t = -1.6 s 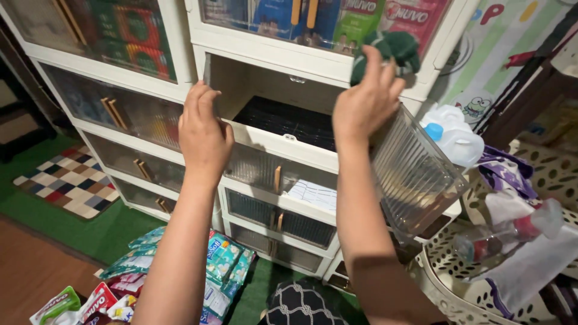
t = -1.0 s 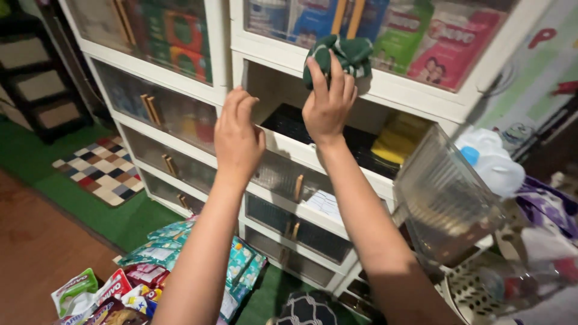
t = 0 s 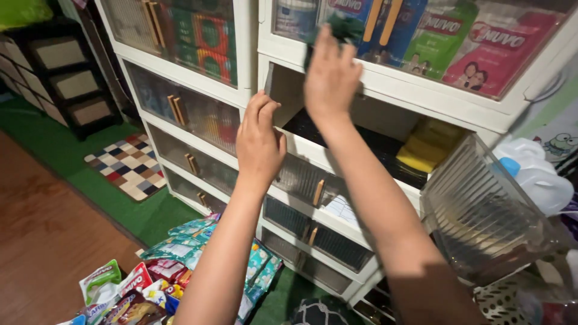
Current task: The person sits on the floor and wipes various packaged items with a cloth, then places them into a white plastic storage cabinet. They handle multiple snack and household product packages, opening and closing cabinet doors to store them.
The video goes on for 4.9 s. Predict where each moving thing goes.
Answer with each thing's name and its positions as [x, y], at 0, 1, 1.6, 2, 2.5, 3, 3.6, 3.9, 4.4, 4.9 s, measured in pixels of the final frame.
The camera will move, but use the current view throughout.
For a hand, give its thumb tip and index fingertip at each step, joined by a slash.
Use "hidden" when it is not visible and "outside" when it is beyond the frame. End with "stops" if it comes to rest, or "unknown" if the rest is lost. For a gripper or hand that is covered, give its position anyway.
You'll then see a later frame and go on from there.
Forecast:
green checked cloth: [338, 36] hidden [298, 90] [296, 132] [335, 143] [331, 135] [378, 159] [322, 135] [396, 167] [400, 164]
ribbed clear cabinet door with wooden handle: [268, 83] [271, 84] [266, 86] [255, 118] [251, 113] [256, 108] stops
left hand: [275, 133]/[277, 105] [276, 132]/[278, 105] [265, 133]/[268, 105] [244, 136]/[226, 88] [239, 130]/[227, 89] [241, 129]/[235, 97] stops

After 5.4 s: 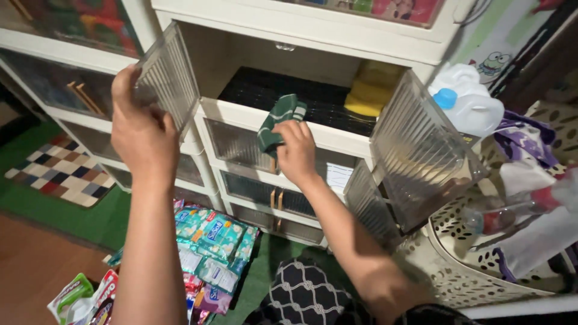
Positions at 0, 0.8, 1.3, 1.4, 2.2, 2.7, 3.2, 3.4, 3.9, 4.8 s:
green checked cloth: [281, 120] [310, 111] [314, 92] [301, 94] [273, 90] [219, 201] [197, 243] [213, 250] [225, 244] [310, 218]
ribbed clear cabinet door with wooden handle: [168, 83] [172, 82] [180, 87] [179, 86] [174, 87] [226, 71] stops
black plastic tray: [294, 96] [294, 96] [294, 96] [294, 96] [294, 96] [294, 96] [294, 96] [294, 96] [300, 93] [309, 87]
left hand: [154, 115]/[129, 73] [160, 117]/[138, 74] [167, 117]/[145, 71] [167, 117]/[144, 71] [164, 118]/[141, 72] [220, 207]/[179, 182] [186, 234]/[179, 234] [197, 228]/[189, 229] [210, 223]/[202, 221] [307, 180]/[300, 170]
right hand: [288, 143]/[282, 128] [312, 95]/[307, 90] [281, 85]/[279, 81] [284, 86]/[284, 84] [269, 80]/[262, 81] [228, 212]/[234, 211] [312, 110]/[325, 115] [302, 114]/[318, 129] [311, 106]/[325, 116] [334, 109]/[337, 110]

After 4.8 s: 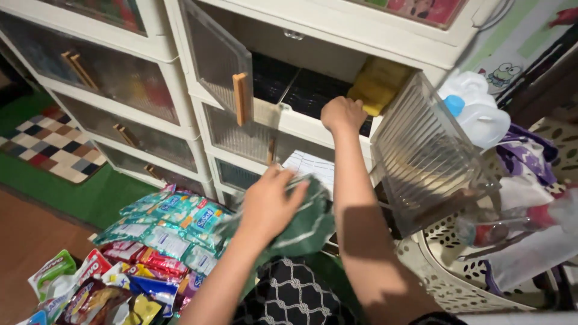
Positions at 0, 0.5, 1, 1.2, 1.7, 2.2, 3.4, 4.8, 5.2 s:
green checked cloth: [296, 224] [275, 126] [276, 126] [275, 128] [279, 129] [284, 199] [162, 269] [196, 243] [194, 242]
dark red Sedaap pouch: [93, 303] [93, 303] [93, 303] [93, 303] [93, 303] [93, 303] [93, 303] [93, 303] [97, 316]
black plastic tray: [307, 90] [307, 77] [307, 78] [301, 78] [302, 80] [305, 114] stops
left hand: [297, 186]/[291, 174] [321, 100]/[313, 100] [333, 102]/[315, 103] [323, 107]/[314, 105] [322, 108]/[315, 110] [297, 164]/[297, 151] [136, 270]/[141, 270] [106, 317]/outside [107, 317]/outside
right hand: [333, 111]/[336, 112] [338, 117]/[336, 114] [337, 102]/[346, 101] [334, 89]/[338, 85] [363, 52]/[364, 53] [309, 98]/[303, 93] [165, 241]/[152, 258] [197, 233]/[199, 220] [195, 232]/[199, 222]

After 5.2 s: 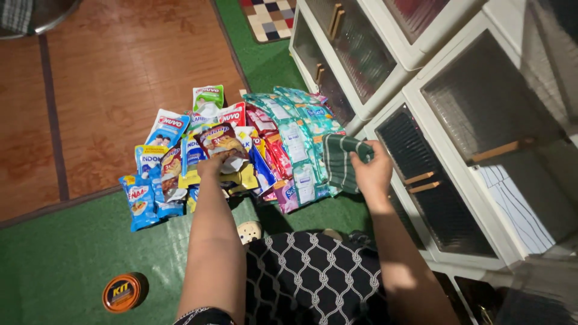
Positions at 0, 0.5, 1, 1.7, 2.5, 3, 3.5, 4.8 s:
green checked cloth: [343, 161] [329, 163] [354, 154] [414, 164] [337, 149] [333, 150] [347, 171] [290, 213]
dark red Sedaap pouch: [222, 146] [220, 148] [333, 175] [352, 180] [305, 134] [301, 159] [290, 149] [276, 161]
left hand: [227, 153]/[214, 163] [214, 135]/[215, 136] [326, 203]/[320, 178] [341, 166]/[350, 167] [303, 149]/[311, 148] [273, 149]/[299, 144] [274, 146]/[283, 132] [259, 149]/[267, 143]
right hand: [351, 153]/[361, 146] [338, 157]/[348, 150] [359, 148]/[331, 148] [431, 141]/[439, 142] [314, 177]/[329, 141] [326, 162]/[337, 144] [339, 157]/[331, 150] [299, 231]/[283, 195]

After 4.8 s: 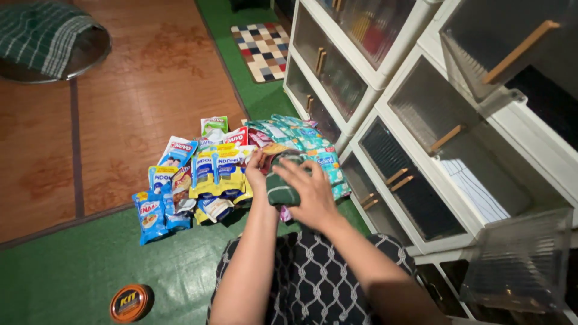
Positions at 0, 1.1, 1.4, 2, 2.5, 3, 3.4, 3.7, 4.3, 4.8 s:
green checked cloth: [284, 182] [336, 153] [319, 140] [327, 139] [323, 171] [334, 163] [339, 163] [323, 176] [322, 174] [322, 166]
dark red Sedaap pouch: [273, 157] [275, 145] [300, 158] [305, 163] [276, 148] [284, 145] [274, 145] [260, 137] [258, 138] [268, 138]
left hand: [259, 150]/[266, 145] [265, 145]/[275, 135] [290, 155]/[294, 143] [288, 155]/[300, 149] [253, 143]/[267, 135] [284, 149]/[295, 143] [293, 151]/[284, 135] [293, 151]/[279, 134] [296, 153]/[279, 138] [305, 155]/[289, 143]
right hand: [292, 199]/[279, 166] [321, 169]/[335, 138] [305, 157]/[315, 125] [317, 152]/[316, 125] [345, 152]/[332, 151] [324, 159]/[327, 147] [331, 153]/[336, 147] [324, 165]/[311, 164] [324, 162]/[311, 162] [346, 146]/[339, 135]

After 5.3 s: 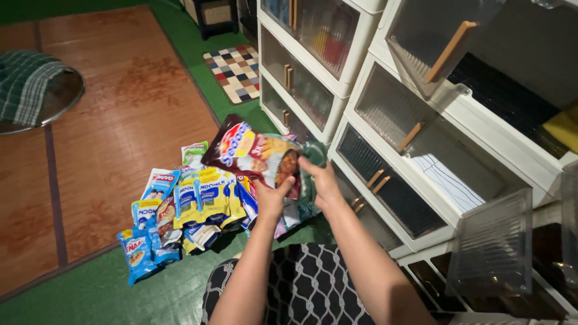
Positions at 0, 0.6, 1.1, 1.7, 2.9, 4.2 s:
green checked cloth: [312, 172] [305, 158] [282, 167] [272, 174] [335, 144] [331, 146]
dark red Sedaap pouch: [254, 156] [260, 157] [256, 154] [260, 152] [308, 181] [289, 169]
left hand: [292, 180]/[270, 164] [287, 185]/[269, 163] [286, 190]/[261, 158] [278, 191]/[263, 158] [296, 217]/[300, 171] [293, 202]/[285, 165]
right hand: [302, 161]/[302, 155] [288, 173]/[311, 141] [278, 180]/[280, 157] [265, 197]/[259, 171] [331, 139]/[324, 144] [316, 154]/[327, 143]

